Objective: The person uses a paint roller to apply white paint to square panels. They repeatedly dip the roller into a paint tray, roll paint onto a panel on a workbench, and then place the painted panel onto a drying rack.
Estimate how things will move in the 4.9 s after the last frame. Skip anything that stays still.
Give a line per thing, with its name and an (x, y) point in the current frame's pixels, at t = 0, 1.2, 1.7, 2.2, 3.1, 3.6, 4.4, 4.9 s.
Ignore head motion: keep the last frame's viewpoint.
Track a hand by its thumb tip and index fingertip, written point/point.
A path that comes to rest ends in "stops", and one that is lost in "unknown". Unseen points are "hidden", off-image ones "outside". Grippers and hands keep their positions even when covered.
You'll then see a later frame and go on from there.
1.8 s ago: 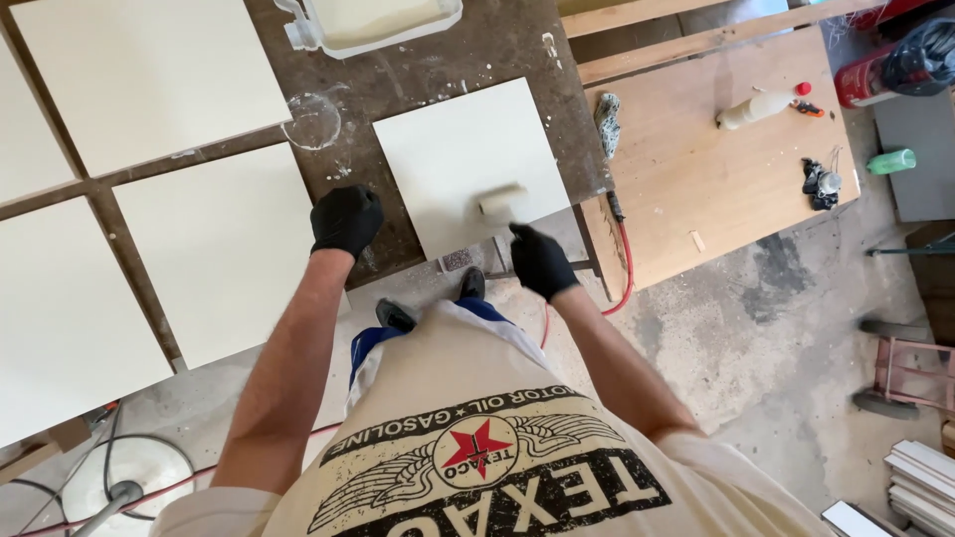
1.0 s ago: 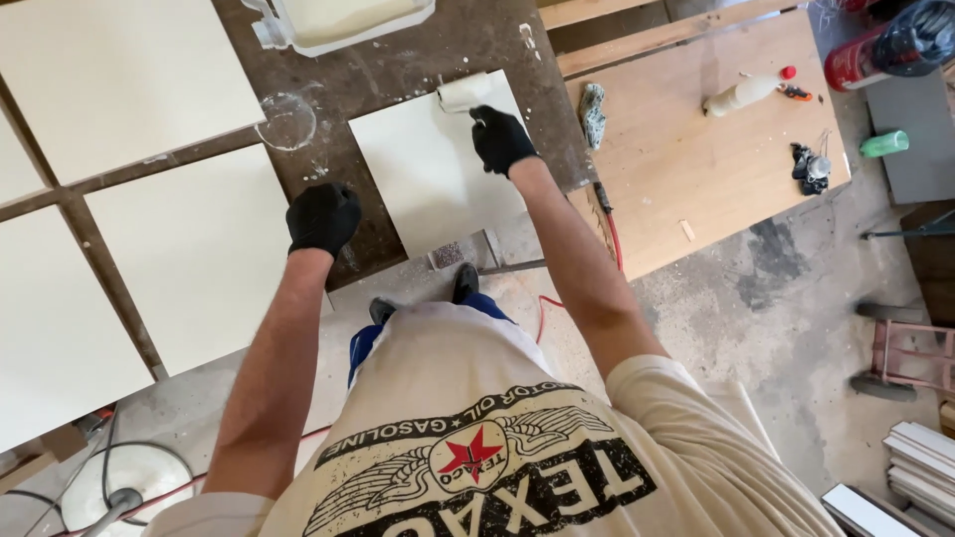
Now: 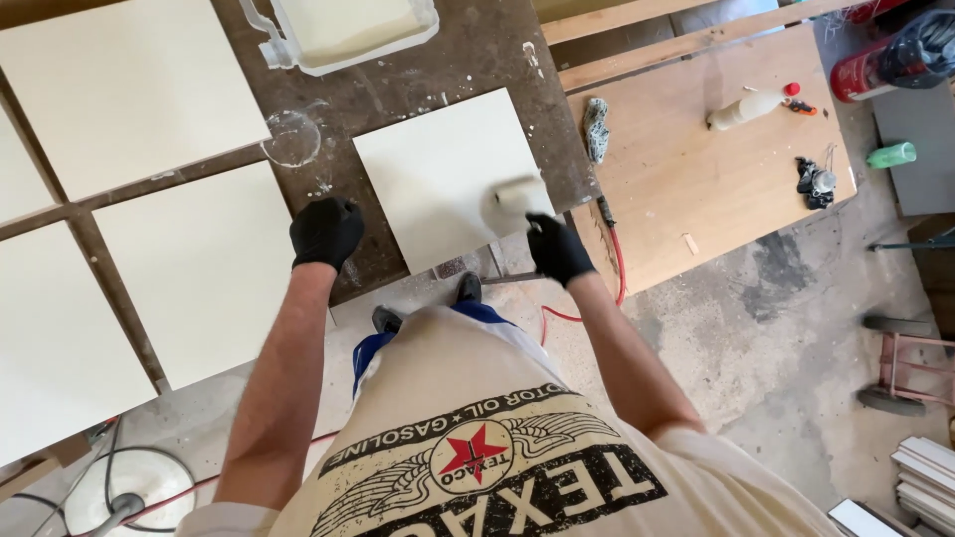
small paint roller: (521, 195) (547, 219) (555, 200) (415, 264) (482, 107) (416, 126) (549, 96) (620, 95)
left hand: (352, 204)/(351, 228) (354, 201)/(348, 224) (357, 196)/(351, 220) (353, 193)/(348, 205) (353, 208)/(353, 226) (356, 205)/(355, 225) (366, 202)/(365, 205) (342, 215)/(343, 196)
right hand: (530, 230)/(523, 221) (571, 254)/(562, 241) (586, 197)/(584, 190) (453, 259)/(450, 256) (518, 92)/(509, 100) (441, 113)/(447, 119) (537, 148)/(537, 128) (582, 155)/(575, 132)

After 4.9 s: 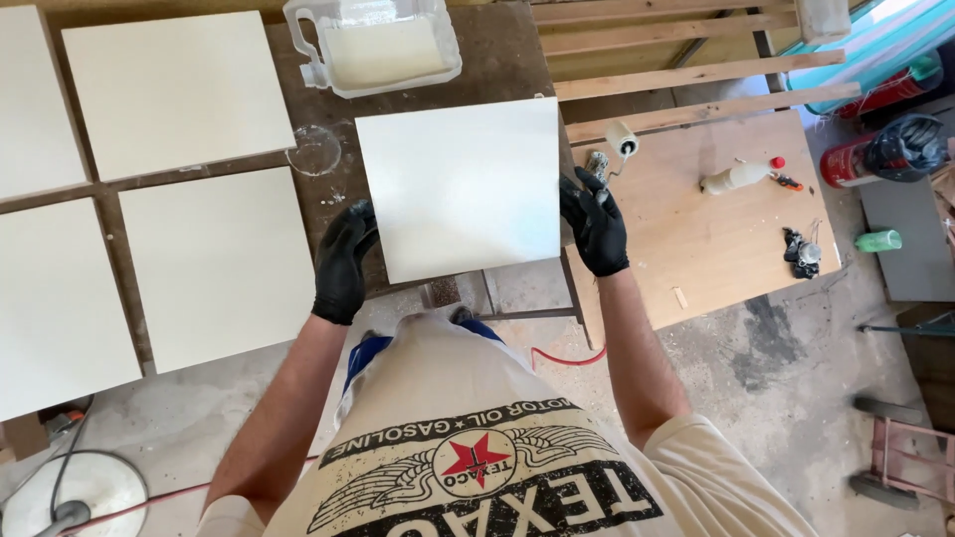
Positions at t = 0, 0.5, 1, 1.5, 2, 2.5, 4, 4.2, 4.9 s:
small paint roller: (621, 140) (578, 127) (239, 352) outside outside outside outside outside outside
white square panel: (463, 189) (380, 234) outside outside outside outside outside outside outside
left hand: (357, 219)/(360, 204) (247, 309)/(251, 271) outside outside outside outside outside outside outside
right hand: (583, 190)/(578, 169) (533, 197)/(525, 170) (301, 398)/(270, 395) outside outside outside outside outside outside

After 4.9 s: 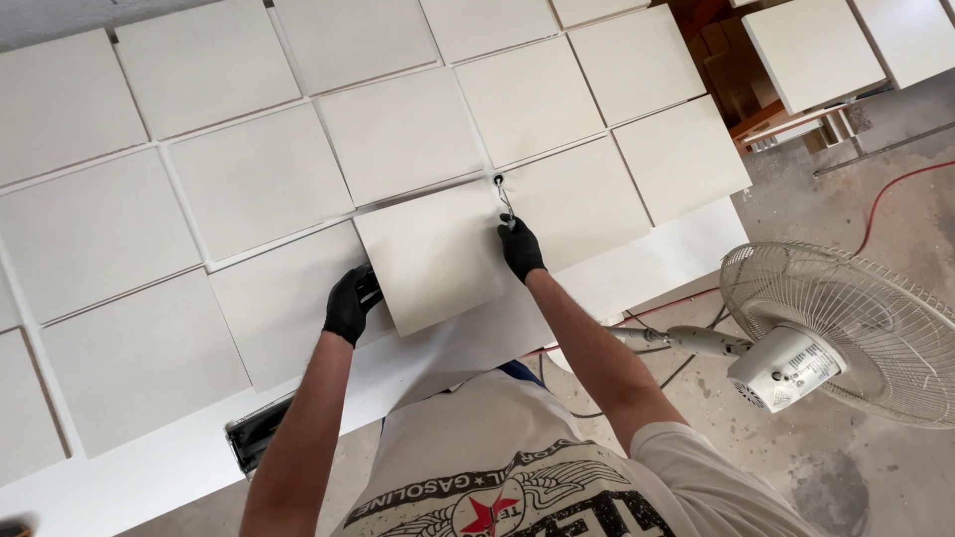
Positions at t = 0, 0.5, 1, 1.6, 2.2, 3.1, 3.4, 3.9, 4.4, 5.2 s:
small paint roller: (498, 179) (493, 178) (588, 218) (584, 247) (572, 251) (556, 244) (521, 139) (451, 108) (450, 106) (442, 74)
white square panel: (434, 255) (432, 253) (451, 251) (447, 252) (449, 253) (453, 249) (448, 257) stops
white square panel: (400, 134) (400, 134) (400, 134) (400, 134) (400, 134) (400, 134) (400, 134) (397, 136) (395, 137) (368, 127)
left hand: (362, 267)/(372, 262) (363, 266)/(371, 264) (370, 262)/(378, 264) (380, 258)/(379, 263) (385, 264)/(382, 266) (385, 259)/(380, 261) (360, 213)/(354, 209) (358, 177)/(346, 177) (358, 181)/(349, 184) (300, 172)/(294, 170)
right hand: (501, 224)/(503, 212) (499, 223)/(502, 213) (577, 260)/(570, 248) (580, 289)/(566, 279) (574, 293)/(557, 282) (557, 285)/(543, 274) (511, 189)/(512, 177) (459, 151)/(465, 141) (455, 146)/(460, 137) (449, 124)/(451, 115)

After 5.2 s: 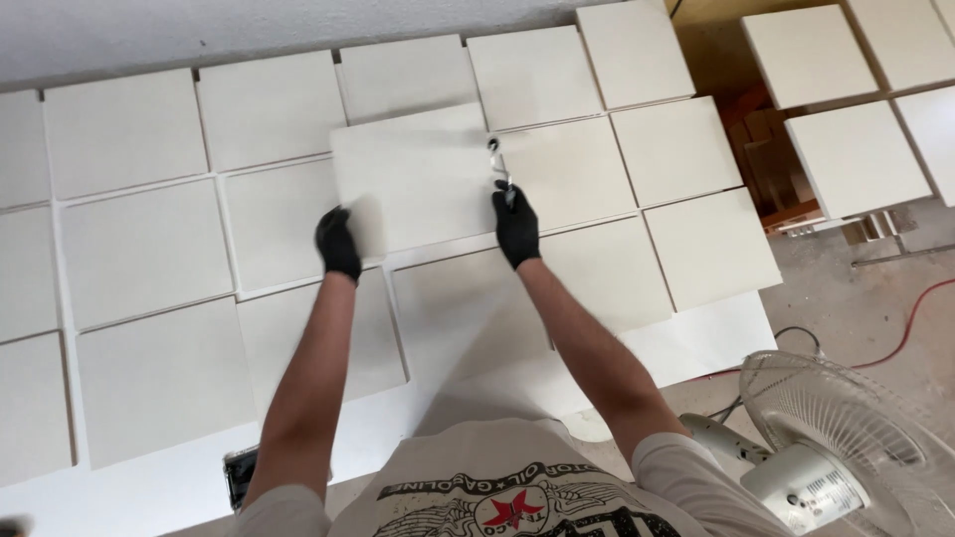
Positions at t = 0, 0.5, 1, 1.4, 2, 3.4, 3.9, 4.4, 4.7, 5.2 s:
small paint roller: (494, 143) (444, 385) outside outside outside outside outside outside outside outside
white square panel: (416, 179) (264, 407) outside outside outside outside outside outside outside outside
left hand: (346, 212)/(342, 210) (189, 446)/(196, 434) outside/(619, 527) outside outside outside outside outside outside outside
right hand: (494, 189)/(497, 180) (455, 438)/(436, 420) outside outside outside outside outside outside outside outside

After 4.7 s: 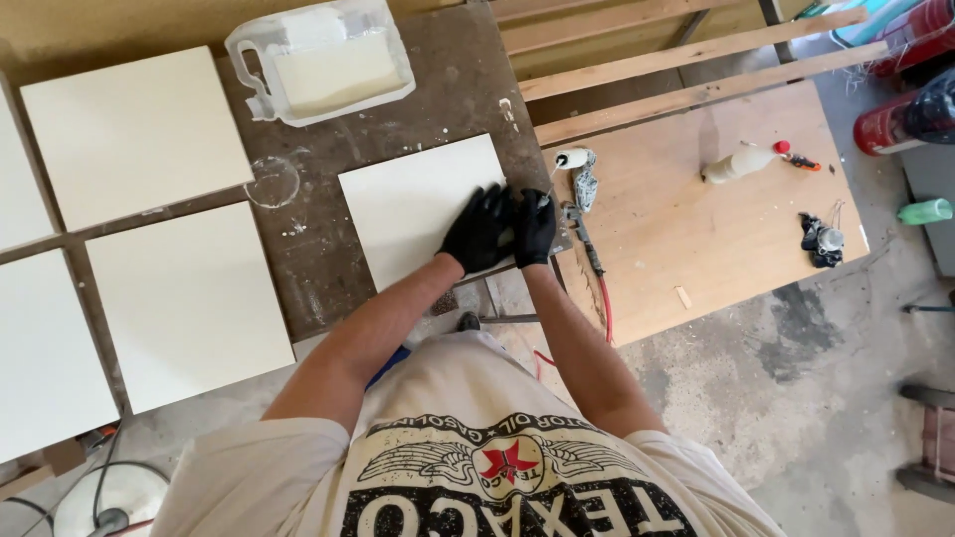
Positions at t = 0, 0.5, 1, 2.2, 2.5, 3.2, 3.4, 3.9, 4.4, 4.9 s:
small paint roller: (571, 158) (561, 156) (550, 156) (323, 44) (318, 37) (316, 43) (318, 36) (319, 48) (320, 49) (324, 40)
left hand: (514, 242)/(510, 202) (405, 236)/(375, 188) (479, 286)/(488, 235) (244, 114)/(247, 102) (243, 114)/(247, 103) (239, 112)/(244, 101) (240, 113)/(245, 102) (243, 113)/(248, 101) (247, 112)/(251, 101) (251, 111)/(255, 101)
right hand: (546, 199)/(535, 193) (526, 195)/(525, 202) (525, 196)/(523, 211) (341, 91)/(341, 74) (337, 87)/(338, 67) (330, 84)/(334, 63) (332, 87)/(335, 66) (331, 88)/(335, 69) (333, 88)/(335, 65) (339, 89)/(341, 69)

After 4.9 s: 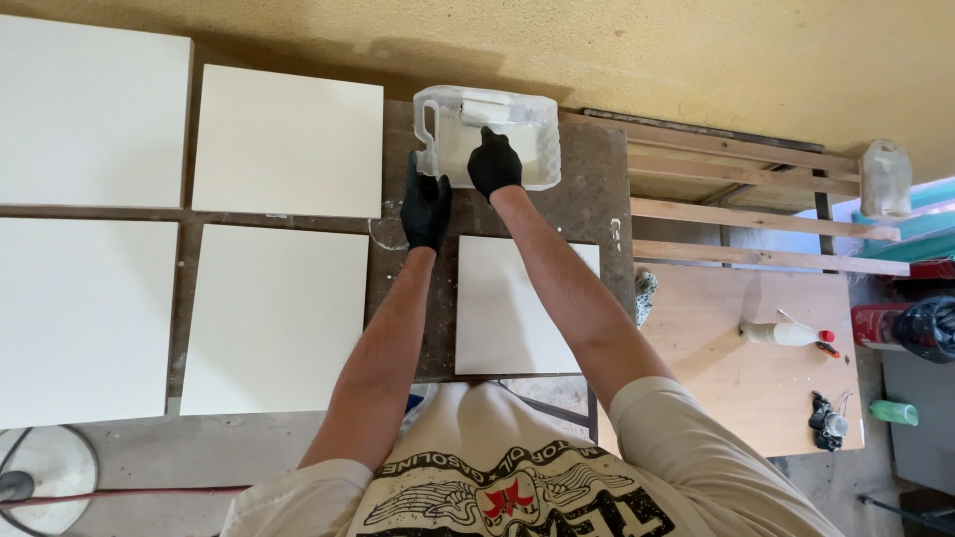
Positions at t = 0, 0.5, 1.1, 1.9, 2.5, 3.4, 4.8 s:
small paint roller: (485, 112) (490, 116) (489, 114) (524, 304) (503, 287) (490, 332) (489, 234)
left hand: (436, 170)/(436, 159) (441, 173)/(439, 161) (443, 173)/(440, 161) (435, 185)/(422, 172) (446, 218)/(444, 208) stops
right hand: (480, 156)/(485, 139) (485, 156)/(491, 139) (482, 153)/(490, 134) (547, 353)/(540, 327) (500, 338)/(504, 313) (492, 381)/(491, 355) (489, 280)/(487, 261)

